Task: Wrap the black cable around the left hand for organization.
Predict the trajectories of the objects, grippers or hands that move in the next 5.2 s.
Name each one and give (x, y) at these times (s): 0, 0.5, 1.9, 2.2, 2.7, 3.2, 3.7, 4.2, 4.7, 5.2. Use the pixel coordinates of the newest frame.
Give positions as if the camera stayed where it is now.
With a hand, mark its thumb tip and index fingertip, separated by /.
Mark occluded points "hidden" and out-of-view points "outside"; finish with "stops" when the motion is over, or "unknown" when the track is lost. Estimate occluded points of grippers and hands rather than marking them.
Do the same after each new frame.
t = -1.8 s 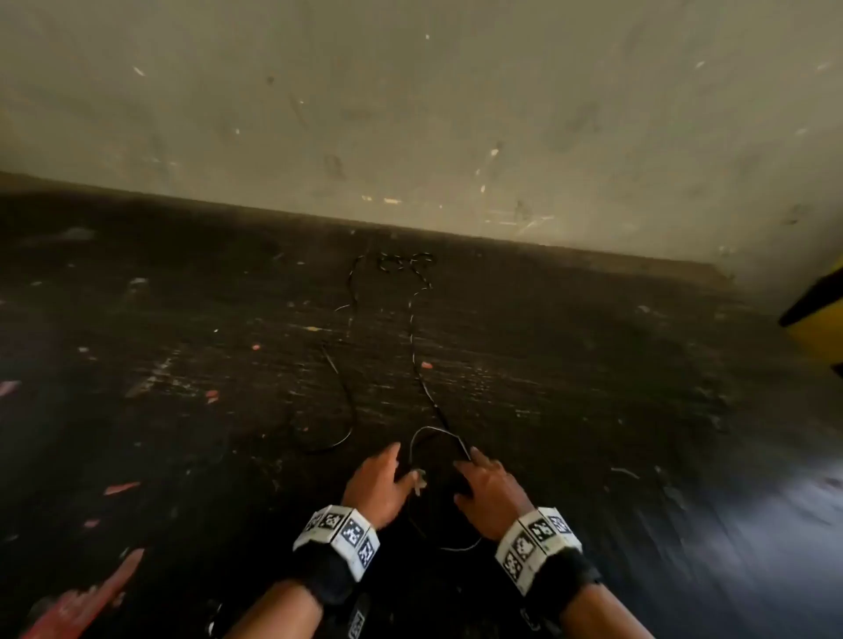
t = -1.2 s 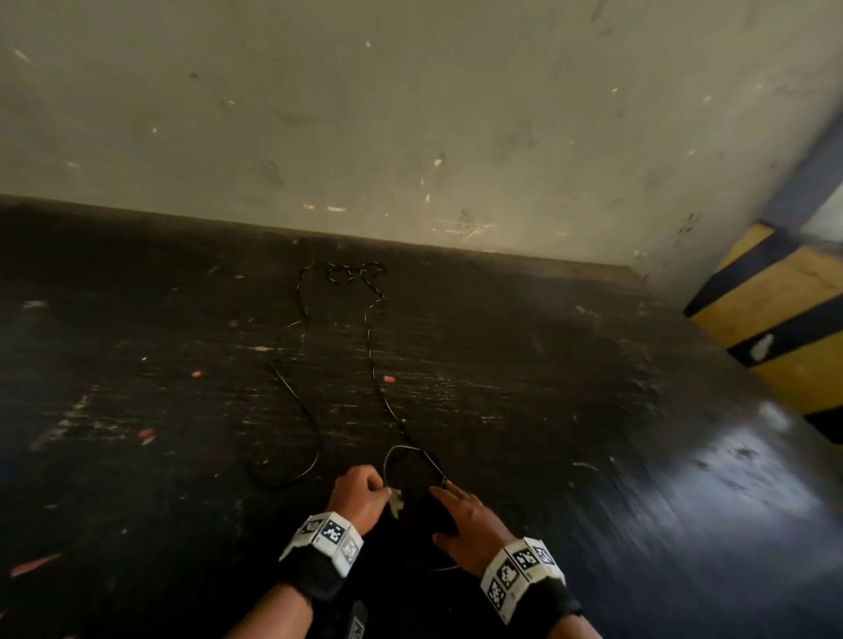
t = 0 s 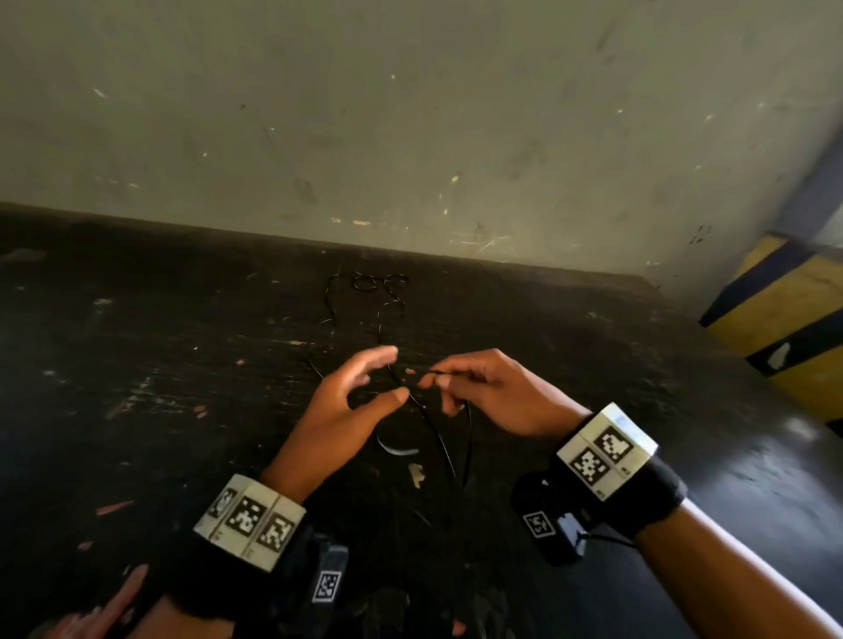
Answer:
black cable: (406, 390) (404, 406) (383, 382) (407, 404) (397, 384) (360, 379) (411, 416) (382, 380) (391, 448) (372, 490)
left hand: (402, 390)/(405, 356) (413, 388)/(449, 406) (349, 361)/(358, 328) (392, 403)/(410, 366) (395, 375)/(444, 344) (357, 311)/(365, 277) (411, 414)/(445, 390) (369, 299)/(407, 267) (384, 335)/(395, 298) (407, 428)/(435, 409)
right hand: (442, 378)/(422, 382) (446, 360)/(425, 363) (438, 450)/(434, 453) (448, 364)/(454, 353) (434, 330)/(444, 345) (377, 462)/(370, 465) (459, 338)/(471, 335) (421, 394)/(408, 405) (406, 472)/(386, 465) (490, 320)/(494, 335)

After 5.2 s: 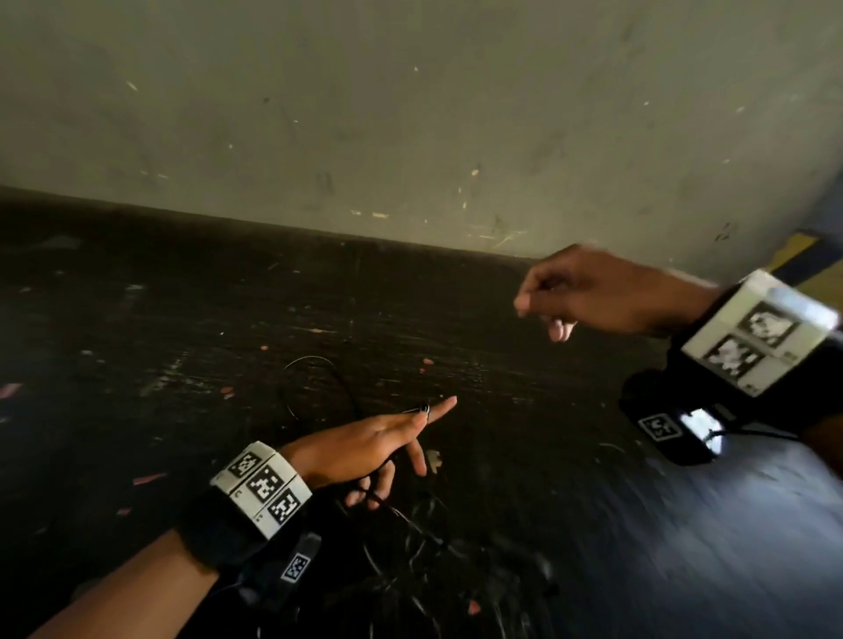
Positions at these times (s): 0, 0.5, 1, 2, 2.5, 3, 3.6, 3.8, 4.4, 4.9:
black cable: (395, 468) (386, 410) (443, 380) (398, 339) (446, 396) (428, 372) (411, 298) (391, 262) (338, 277) (354, 249)
left hand: (432, 408)/(458, 392) (397, 310)/(415, 278) (428, 377)/(457, 366) (381, 254)/(386, 223) (461, 356)/(490, 332) (441, 344)/(464, 365) (408, 228)/(473, 203) (364, 198)/(392, 174) (299, 214)/(295, 192) (307, 190)/(301, 167)
right hand: (516, 304)/(519, 320) (419, 470)/(417, 472) (539, 272)/(539, 294) (405, 442)/(386, 422) (480, 367)/(490, 367) (515, 312)/(511, 305) (464, 328)/(477, 341) (425, 385)/(418, 372) (473, 368)/(476, 394) (537, 289)/(542, 312)

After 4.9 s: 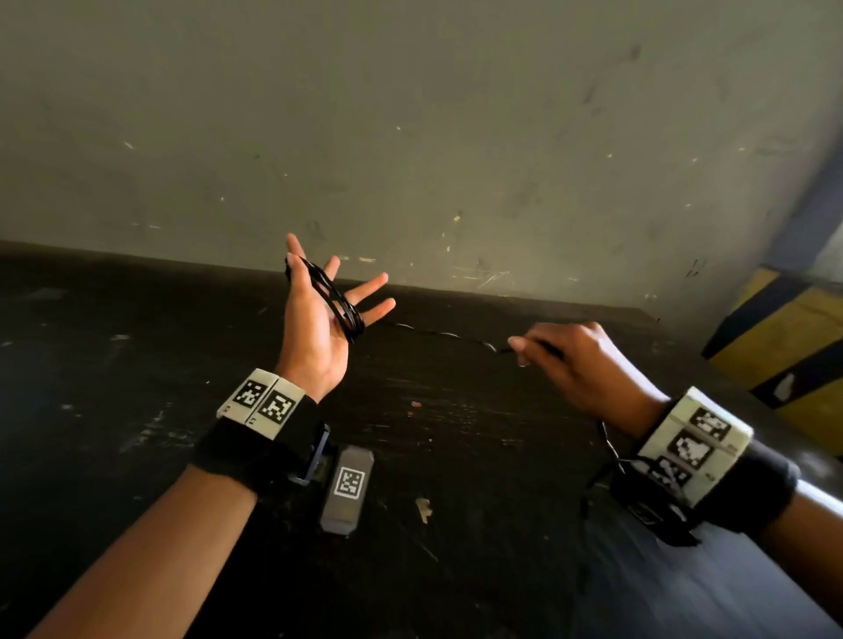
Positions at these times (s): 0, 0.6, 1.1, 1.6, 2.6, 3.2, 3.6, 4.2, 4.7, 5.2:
black cable: (340, 306) (380, 369) (438, 385) (355, 315) (364, 266) (384, 307) (375, 345) (401, 428) (395, 305) (389, 358)
left hand: (296, 252)/(290, 229) (376, 304)/(375, 274) (437, 380)/(464, 354) (360, 318)/(375, 269) (343, 201)/(367, 173) (412, 310)/(417, 260) (400, 356)/(412, 308) (434, 375)/(469, 358) (389, 243)/(409, 219) (409, 343)/(420, 304)
right hand: (513, 340)/(520, 360) (448, 415)/(456, 425) (510, 356)/(509, 357) (498, 351)/(485, 351) (405, 395)/(394, 357) (426, 468)/(417, 458) (498, 401)/(483, 403) (496, 296)/(506, 302) (397, 391)/(395, 410) (441, 375)/(438, 375)

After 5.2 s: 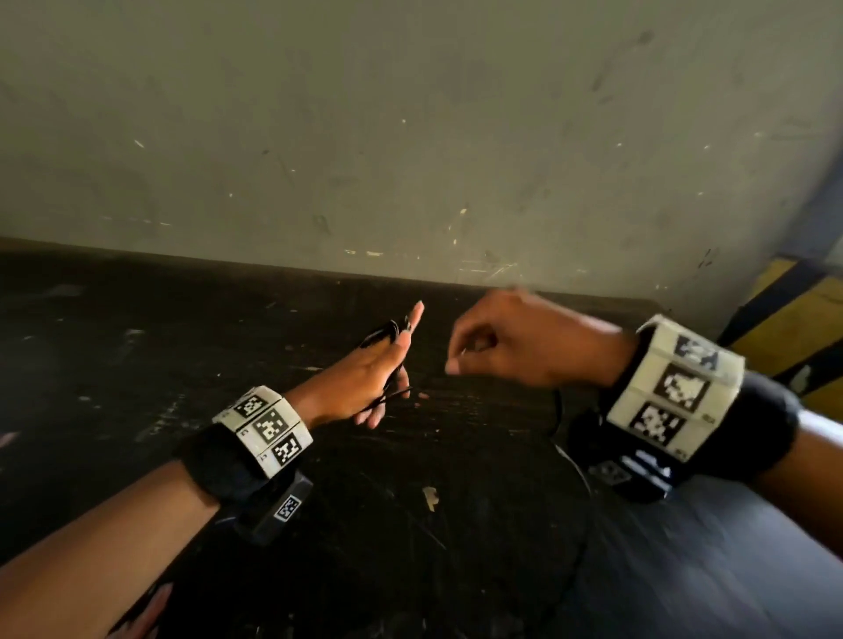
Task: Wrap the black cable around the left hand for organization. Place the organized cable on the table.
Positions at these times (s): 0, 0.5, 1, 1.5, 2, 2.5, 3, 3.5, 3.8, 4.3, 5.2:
black cable: (393, 345) (403, 380) (382, 271) (428, 342) (490, 347) (476, 295) (509, 401) (495, 409) (485, 415) (351, 463) (233, 543)
left hand: (412, 330)/(423, 292) (418, 319)/(468, 303) (366, 211)/(378, 184) (437, 321)/(459, 294) (507, 291)/(558, 278) (478, 235)/(480, 204) (521, 376)/(513, 445) (504, 352)/(551, 410) (485, 345)/(534, 417) (308, 405)/(349, 451) (225, 456)/(233, 492)
right hand: (443, 361)/(441, 361) (457, 286)/(496, 308) (391, 392)/(380, 391) (502, 314)/(500, 325) (530, 278)/(534, 302) (479, 417)/(467, 417) (560, 405)/(542, 413) (533, 344)/(522, 345) (508, 344)/(475, 388) (370, 386)/(355, 428) (235, 482)/(243, 511)

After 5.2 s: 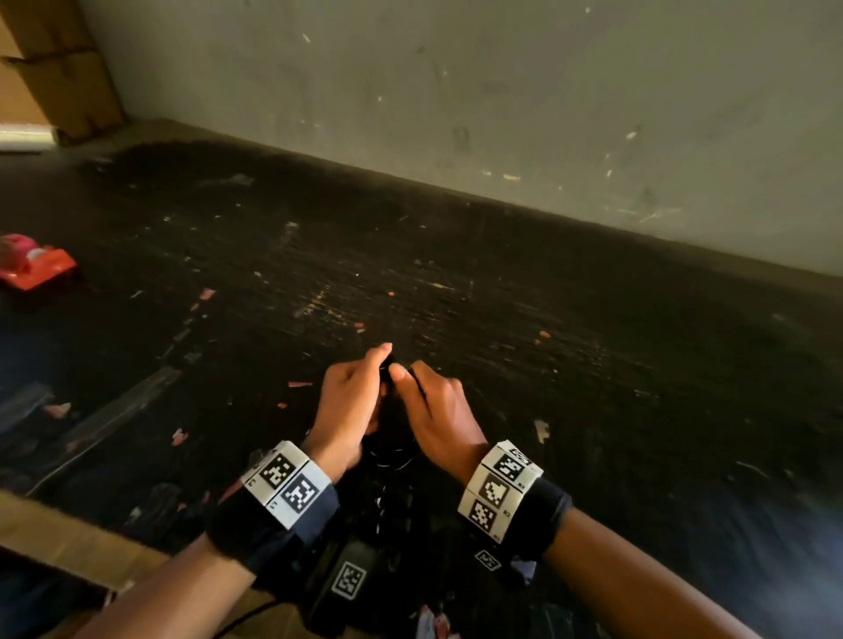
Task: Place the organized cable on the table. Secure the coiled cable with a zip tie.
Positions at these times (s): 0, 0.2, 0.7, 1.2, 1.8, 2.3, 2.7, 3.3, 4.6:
black cable: (390, 415) (371, 450) (337, 477) (370, 455) (387, 420) (386, 388) (387, 375) (379, 369) (371, 374)
short black cable tie: hidden hidden (390, 495) (400, 399) (428, 359) (471, 317) (413, 364) (392, 371) (385, 381)
left hand: (389, 342)/(395, 374) (373, 386)/(378, 402) (333, 419)/(337, 432) (401, 409)/(404, 416) (388, 369)/(396, 387) (380, 330)/(381, 347) (378, 315)/(385, 327) (356, 306)/(366, 318) (348, 317)/(355, 336)
right hand: (397, 366)/(396, 392) (380, 400)/(379, 438) (402, 500)/(393, 492) (404, 404)/(398, 403) (420, 367)/(416, 347) (448, 328)/(452, 316) (400, 370)/(400, 360) (375, 374)/(375, 360) (370, 377)/(362, 364)

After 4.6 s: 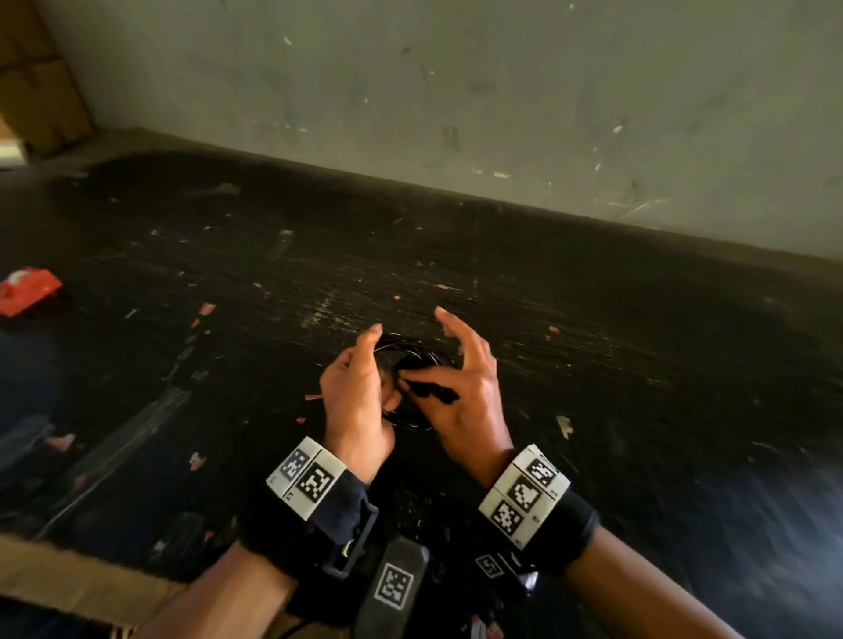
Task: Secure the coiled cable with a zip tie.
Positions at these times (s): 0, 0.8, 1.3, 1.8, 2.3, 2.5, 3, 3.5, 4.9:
black cable: (408, 382) (413, 399) (422, 407) (421, 393) (426, 407) (430, 407) (428, 402) (420, 397) (449, 394)
short black cable tie: (424, 389) (418, 405) (427, 393) (435, 380) (444, 367) (436, 358) (441, 352) (453, 362) hidden
left hand: (381, 324)/(387, 343) (388, 344)/(390, 373) (418, 347)/(423, 383) (416, 348)/(419, 362) (415, 360)/(412, 374) (417, 360)/(413, 371) (417, 351)/(418, 348) (415, 337)/(414, 344) (441, 363)/(451, 369)
right hand: (409, 385)/(399, 372) (416, 409)/(399, 395) (427, 405)/(410, 388) (421, 401)/(416, 390) (428, 374)/(426, 363) (432, 368)/(431, 363) (437, 362)/(439, 353) (450, 369)/(441, 343) (473, 382)/(469, 389)

